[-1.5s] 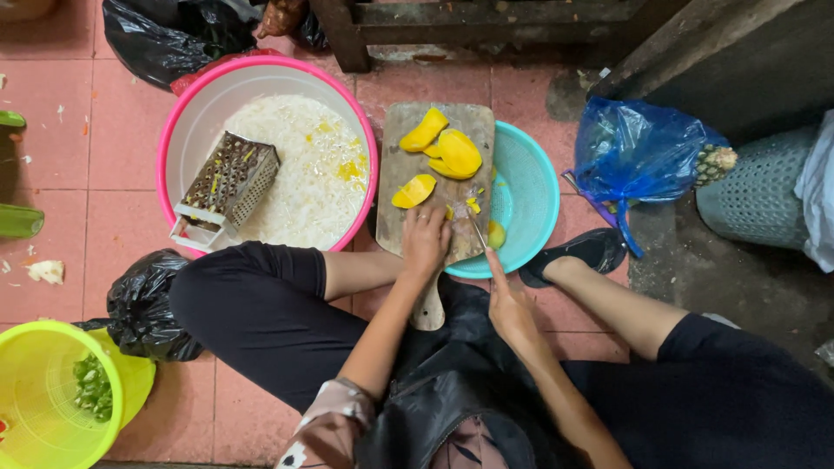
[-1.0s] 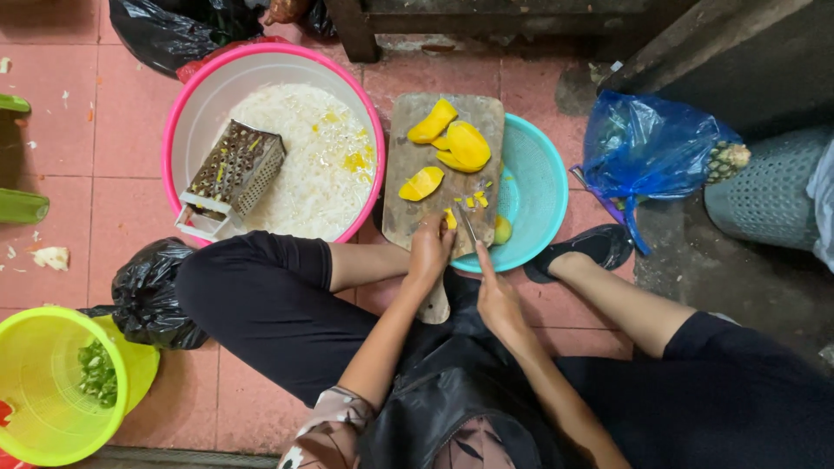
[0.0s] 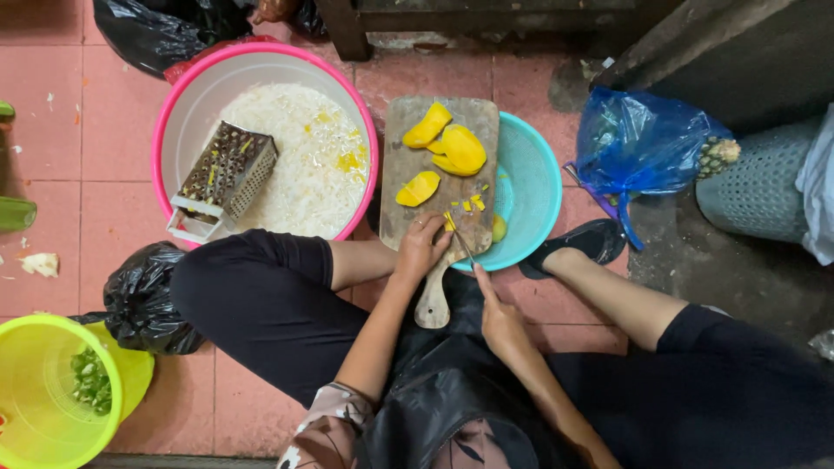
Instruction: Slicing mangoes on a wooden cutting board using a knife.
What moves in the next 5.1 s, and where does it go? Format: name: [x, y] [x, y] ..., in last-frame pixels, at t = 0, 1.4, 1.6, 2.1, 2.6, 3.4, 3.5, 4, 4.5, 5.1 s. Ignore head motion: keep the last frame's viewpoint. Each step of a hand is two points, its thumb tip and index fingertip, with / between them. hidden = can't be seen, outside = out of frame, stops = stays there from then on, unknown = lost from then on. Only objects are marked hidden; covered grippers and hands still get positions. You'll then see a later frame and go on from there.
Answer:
knife with yellow handle: [469, 255] [467, 259] [478, 265] [465, 261] [462, 259] [458, 250] [465, 264] [507, 227] [482, 225] [476, 231]
small yellow mango piece: [448, 223] [449, 224] [448, 226] [448, 228] [448, 226] [447, 226] [446, 227] [504, 197] [518, 202] [518, 202]
peeled yellow mango wedge: [418, 189] [418, 189] [418, 189] [418, 189] [418, 189] [418, 189] [418, 189] [428, 190] [451, 204] [445, 211]
left hand: [450, 235]/[447, 224] [449, 236]/[447, 227] [450, 236]/[447, 228] [449, 239]/[447, 230] [447, 240]/[445, 233] [444, 240]/[442, 236] [444, 238]/[441, 234] [432, 205]/[417, 173] [449, 222]/[440, 202] [432, 222]/[430, 202]
right hand: [489, 309]/[479, 269] [487, 310]/[473, 267] [494, 316]/[482, 273] [488, 313]/[474, 269] [479, 305]/[466, 266] [473, 296]/[463, 257] [484, 312]/[472, 272] [499, 268]/[502, 223] [487, 266]/[485, 229] [483, 267]/[478, 229]

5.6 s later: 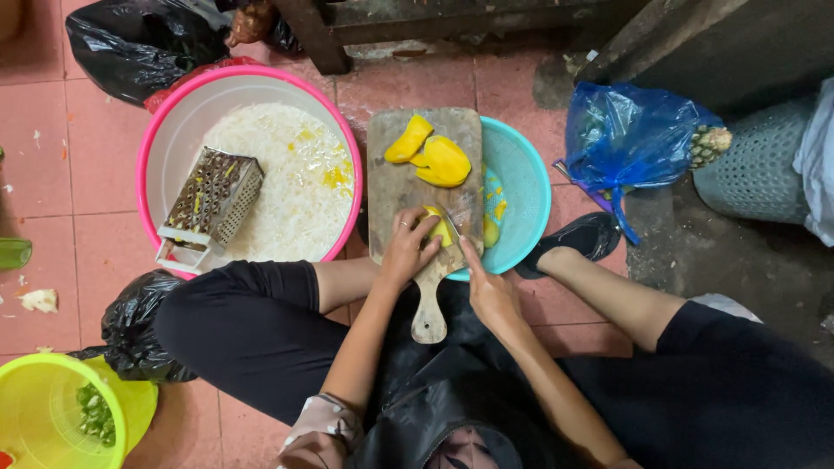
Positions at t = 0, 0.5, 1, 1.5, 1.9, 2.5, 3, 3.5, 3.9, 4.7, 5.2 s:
knife with yellow handle: [460, 238] [481, 269] [459, 240] [458, 237] [461, 249] [443, 220] [478, 263] [460, 250] [473, 232] [503, 235] [456, 230]
left hand: [441, 238]/[439, 219] [441, 238]/[436, 214] [441, 235]/[438, 217] [442, 238]/[438, 219] [442, 241]/[437, 218] [443, 243]/[437, 221] [442, 239]/[436, 218] [441, 244]/[417, 206] [435, 232]/[413, 198] [429, 219]/[431, 209] [432, 221]/[420, 196]
right hand: [472, 274]/[461, 240] [499, 308]/[485, 272] [476, 276]/[462, 241] [475, 274]/[459, 235] [484, 291]/[465, 253] [462, 265]/[446, 222] [494, 306]/[480, 269] [478, 286]/[466, 252] [484, 272]/[476, 236] [506, 278]/[506, 239] [469, 274]/[461, 233]

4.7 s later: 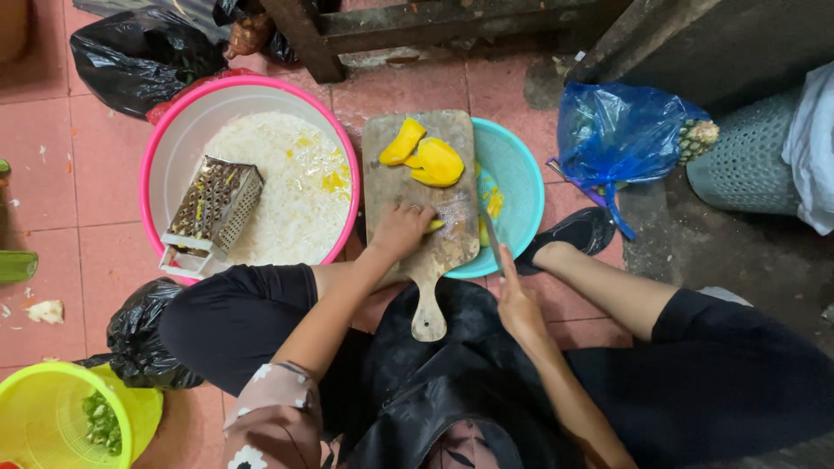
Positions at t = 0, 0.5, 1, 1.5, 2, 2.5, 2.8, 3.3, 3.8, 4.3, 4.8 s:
knife with yellow handle: [495, 242] [450, 238] [438, 236] [458, 266] [460, 241] [442, 237] [448, 248] [464, 264] [437, 237] [448, 255] [475, 244]
left hand: [423, 228]/[424, 218] [426, 229]/[413, 205] [432, 233]/[417, 210] [432, 232]/[415, 211] [429, 230]/[415, 213] [431, 231]/[416, 215] stops
right hand: [499, 285]/[498, 246] [462, 281]/[454, 241] [458, 284]/[443, 242] [479, 314]/[463, 273] [476, 289]/[462, 248] [461, 281]/[446, 240] [463, 288]/[451, 250] [477, 303]/[463, 268] [455, 283]/[440, 242] [467, 301]/[453, 262] [477, 285]/[473, 248]

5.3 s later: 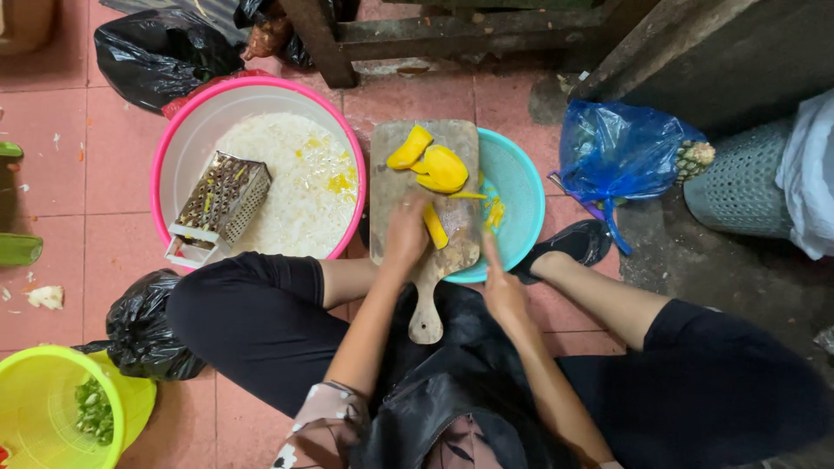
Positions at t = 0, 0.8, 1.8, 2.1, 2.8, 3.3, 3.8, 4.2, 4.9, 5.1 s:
knife with yellow handle: [487, 233] [475, 219] [489, 215] [473, 219] [440, 239] [435, 239] stops
left hand: [419, 219]/[434, 201] [441, 245]/[431, 219] [447, 223]/[438, 211] [414, 199]/[419, 206] [423, 182]/[436, 182] [421, 183]/[433, 182] [421, 184]/[432, 183] [424, 184]/[436, 182] stops
right hand: [487, 272]/[486, 233] [460, 233]/[472, 224] [474, 222]/[472, 226] [457, 235]/[461, 231] [447, 259]/[456, 217] [444, 260]/[449, 220] [442, 257]/[443, 223] [440, 258]/[441, 220] stops

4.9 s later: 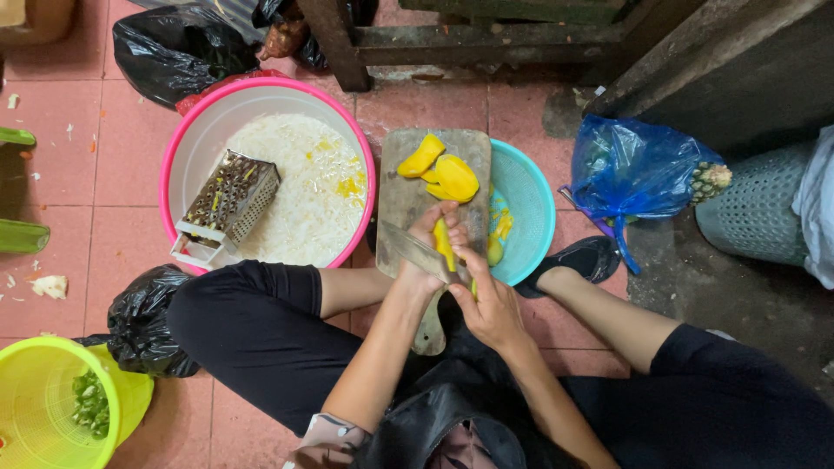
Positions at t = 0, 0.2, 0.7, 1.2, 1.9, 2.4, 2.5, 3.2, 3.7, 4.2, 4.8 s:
knife with yellow handle: [439, 266] [442, 266] [439, 262] [440, 255] [440, 248] [437, 240] [435, 239] [416, 235] [425, 211] [465, 193] [471, 262]
peeled yellow mango wedge: [443, 242] [442, 243] [446, 248] [440, 255] [447, 269] [446, 271] [445, 270] [426, 261] [416, 257] [444, 243] [452, 244]
long flat yellow mango slice: hidden hidden hidden [446, 242] [454, 253] [456, 258] [454, 256] [432, 254] [425, 204] [417, 193] [417, 193]
left hand: [435, 208]/[449, 203] [434, 206]/[449, 201] [440, 212]/[456, 207] [434, 207]/[454, 200] [440, 218]/[463, 212] [440, 223]/[467, 216] [434, 221]/[465, 215] [390, 227]/[436, 218] [403, 234]/[422, 229] [456, 246]/[445, 226] [452, 268]/[447, 242]
right hand: [449, 287]/[453, 248] [453, 284]/[453, 243] [451, 279]/[456, 240] [453, 278]/[454, 239] [469, 270]/[455, 230] [458, 267]/[457, 228] [459, 269]/[458, 228] [440, 271]/[428, 227] [414, 213]/[426, 218] [455, 194]/[467, 183] [484, 307]/[474, 267]

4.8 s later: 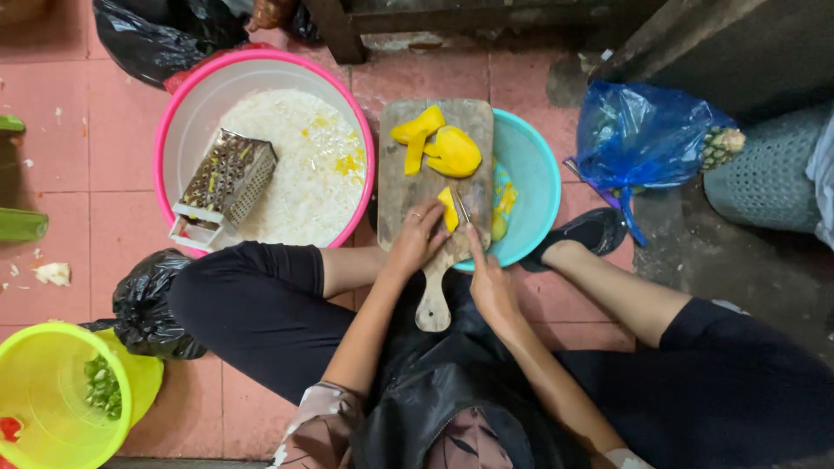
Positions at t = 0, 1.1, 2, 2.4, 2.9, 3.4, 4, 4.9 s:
knife with yellow handle: [468, 225] [476, 256] [465, 236] [463, 236] [466, 239] [461, 239] [477, 253] [471, 247]
right hand: [482, 271]/[471, 230] [492, 310]/[479, 265] [490, 282]/[470, 242] [487, 284]/[467, 241] [488, 288]/[470, 246] [483, 282]/[464, 240] [498, 301]/[479, 259] [494, 292]/[475, 251]

